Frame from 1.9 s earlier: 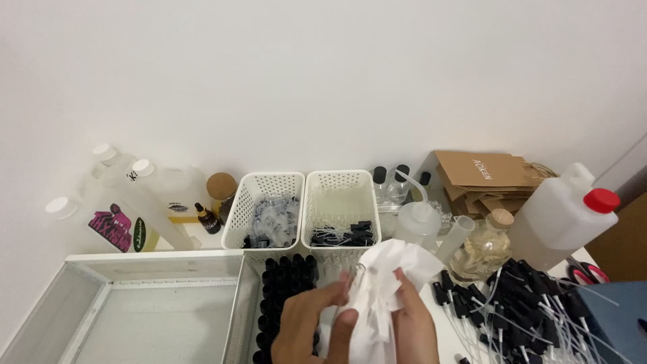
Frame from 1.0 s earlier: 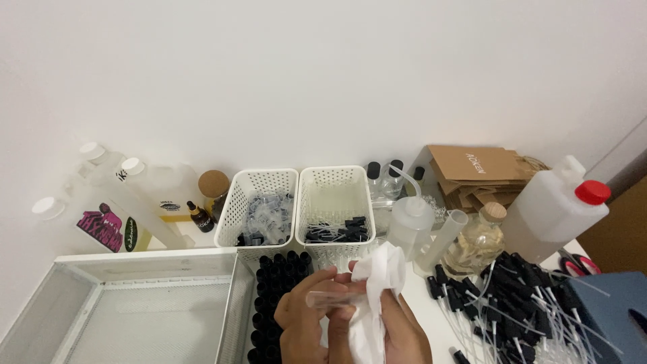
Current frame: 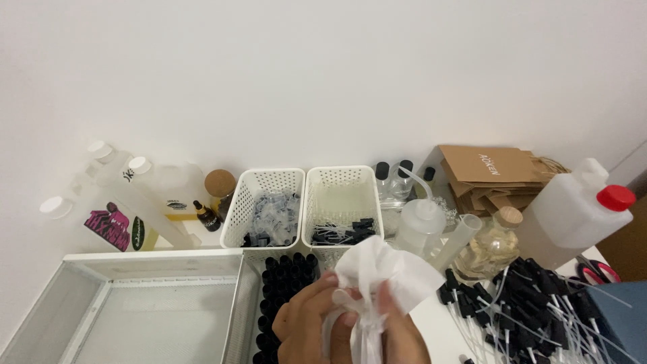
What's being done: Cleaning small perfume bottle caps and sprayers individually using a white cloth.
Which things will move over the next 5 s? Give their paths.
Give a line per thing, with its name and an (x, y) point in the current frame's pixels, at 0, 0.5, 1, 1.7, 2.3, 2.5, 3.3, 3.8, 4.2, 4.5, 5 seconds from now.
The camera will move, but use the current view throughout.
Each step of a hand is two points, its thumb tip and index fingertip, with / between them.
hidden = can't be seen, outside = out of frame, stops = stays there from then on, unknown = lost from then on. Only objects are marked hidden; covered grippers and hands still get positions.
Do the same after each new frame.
white cloth: (378, 283) (364, 287) (394, 274) (432, 287) (423, 284) (413, 273) (399, 341) (366, 307) (367, 300) (362, 304) (347, 299)
small clear glass vial: (346, 299) (338, 292) (350, 305) (351, 306) (352, 307) (353, 308) hidden hidden (370, 282) (369, 283) (347, 276)
left hand: (346, 309)/(351, 295) (340, 311)/(344, 302) (365, 312)/(354, 326) (370, 320)/(374, 331) (376, 323)/(374, 318) (332, 312)/(344, 323) (324, 311)/(322, 303) (289, 306)/(304, 294) (244, 298)/(256, 291) (227, 301)/(238, 296) (232, 307)/(245, 303)
right hand: (370, 286)/(338, 279) (381, 289)/(405, 254) (386, 292)/(361, 276) (422, 282)/(411, 279) (424, 283)/(409, 280) (401, 280)/(375, 280) (383, 356)/(364, 279) (376, 312)/(368, 293) (376, 307)/(376, 283) (367, 308)/(372, 296) (345, 301)/(344, 292)

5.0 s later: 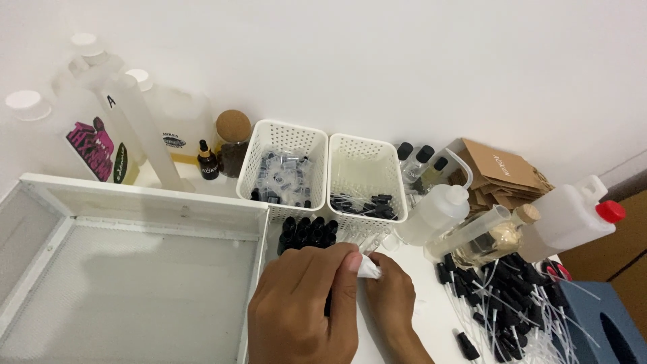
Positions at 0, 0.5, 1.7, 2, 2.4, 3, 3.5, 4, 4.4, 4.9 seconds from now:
white cloth: (368, 268) (360, 265) (428, 262) (421, 280) (429, 281) (430, 277) (422, 273) (426, 292) (428, 295) (493, 284)
small clear glass vial: hidden hidden hidden hidden hidden hidden (429, 287) (428, 300) (428, 312) (427, 327)
left hand: (350, 257)/(354, 254) (335, 251)/(342, 247) (347, 244)/(347, 240) (370, 235)/(363, 240) (343, 175)/(344, 172) (357, 171)/(347, 164) (419, 282)/(424, 282) (403, 317)/(396, 310) (418, 329)/(424, 316) (401, 336)/(406, 322)
right hand: (368, 270)/(362, 261) (372, 275)/(362, 256) (428, 250)/(408, 247) (426, 272)/(405, 266) (435, 275)/(418, 257) (437, 272)/(419, 262) (441, 261)/(402, 252) (462, 286)/(398, 268) (440, 276)/(419, 287) (528, 263)/(507, 259)

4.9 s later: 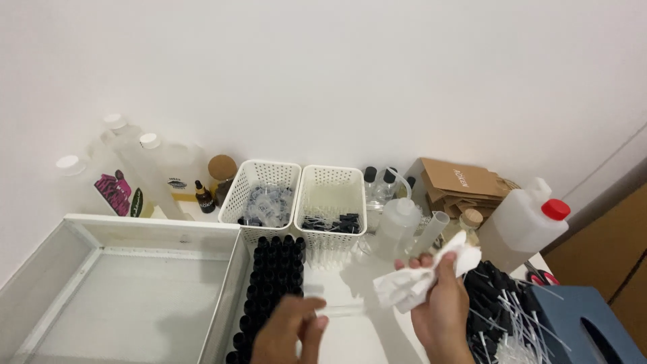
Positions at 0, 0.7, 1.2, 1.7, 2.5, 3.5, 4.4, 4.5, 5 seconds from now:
white cloth: (423, 277) (355, 272) (322, 276) (336, 287) (395, 249) (371, 245) stops
small clear glass vial: (342, 309) (328, 272) (319, 263) (311, 255) (337, 258) (351, 257) stops
left hand: (318, 317)/(324, 305) (329, 275)/(334, 268) (303, 256)/(307, 271) (313, 250)/(320, 254) (332, 268)/(337, 259) (344, 266)/(328, 243) (333, 264)/(337, 259) stops
right hand: (451, 256)/(433, 253) (356, 287)/(354, 301) (353, 276)/(325, 252) (356, 297)/(343, 266) (434, 270)/(378, 246) (384, 250)/(374, 257) (388, 256)/(379, 262) stops

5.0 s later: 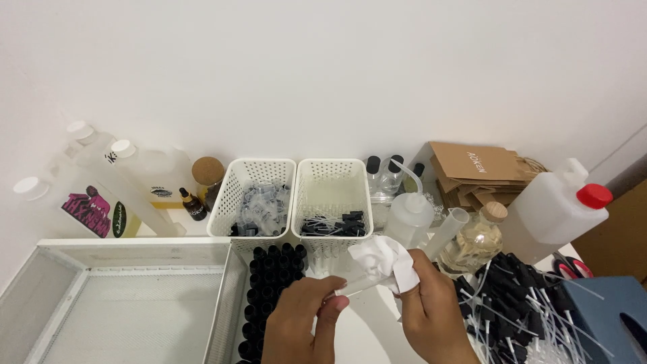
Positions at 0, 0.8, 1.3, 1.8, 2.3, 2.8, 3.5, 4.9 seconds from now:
white cloth: (384, 261) (328, 289) (334, 324) (326, 291) (355, 307) (382, 276) (362, 288) hidden
small clear glass vial: (360, 285) (308, 278) (321, 276) (295, 284) (341, 296) (378, 269) (361, 281) (340, 297)
left hand: (338, 298)/(342, 283) (312, 281)/(311, 262) (318, 290)/(328, 258) (325, 289)/(288, 260) (327, 296)/(311, 287) (256, 291)/(265, 278) (228, 291)/(237, 278) (256, 279)/(263, 273)
right hand: (405, 272)/(394, 276) (333, 281)/(327, 308) (333, 285)/(322, 305) (341, 282)/(316, 297) (369, 289)/(362, 322) (366, 277)/(371, 268) (349, 289)/(355, 278) (354, 309)/(335, 306)

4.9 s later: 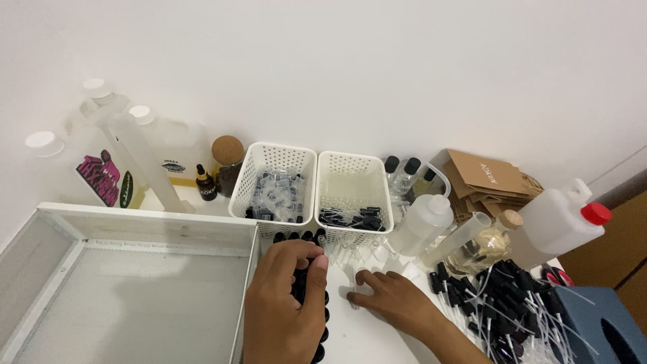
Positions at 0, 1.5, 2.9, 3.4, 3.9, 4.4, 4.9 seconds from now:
white cloth: hidden (378, 309) (383, 310) (383, 310) (385, 301) (381, 292) (369, 278)
small clear glass vial: (357, 288) (374, 295) (377, 296) (377, 296) (382, 286) (374, 275) (361, 262)
left hand: (319, 260)/(322, 255) (325, 268)/(328, 253) (326, 247)/(333, 249) (335, 247)/(336, 247) (333, 247)/(333, 242) (344, 245)/(353, 240) (358, 253)/(362, 244)
right hand: (369, 301)/(353, 296) (372, 310)/(375, 293) (373, 310)/(378, 295) (373, 309)/(379, 296) (376, 298)/(382, 290) (375, 290)/(379, 280) (365, 277)/(370, 267)

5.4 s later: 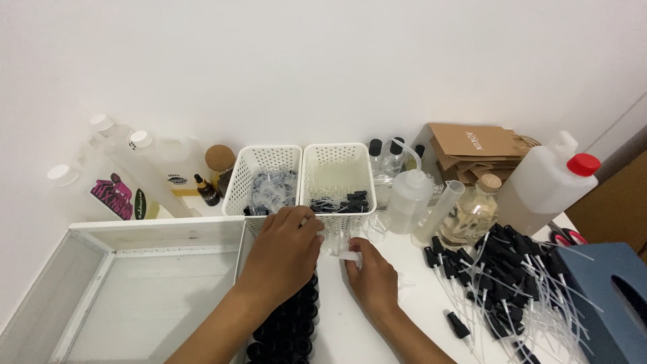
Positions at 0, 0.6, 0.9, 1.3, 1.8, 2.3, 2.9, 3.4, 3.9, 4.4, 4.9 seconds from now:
white cloth: (350, 257) (364, 230) (362, 227) (364, 230) (358, 227) (353, 223) (350, 223) (356, 217) (362, 225) stops
left hand: (317, 238)/(319, 230) (319, 272)/(318, 252) (268, 287)/(278, 274) (208, 327)/(201, 286) unknown
right hand: (352, 262)/(353, 244) (369, 234)/(356, 216) (368, 232)/(355, 217) (360, 233)/(358, 223) (352, 230)/(348, 221) (358, 226)/(352, 221) (355, 223)/(342, 219) (361, 221)/(349, 212) (364, 230)/(359, 223) (364, 229)/(352, 222) (358, 228)/(353, 225)

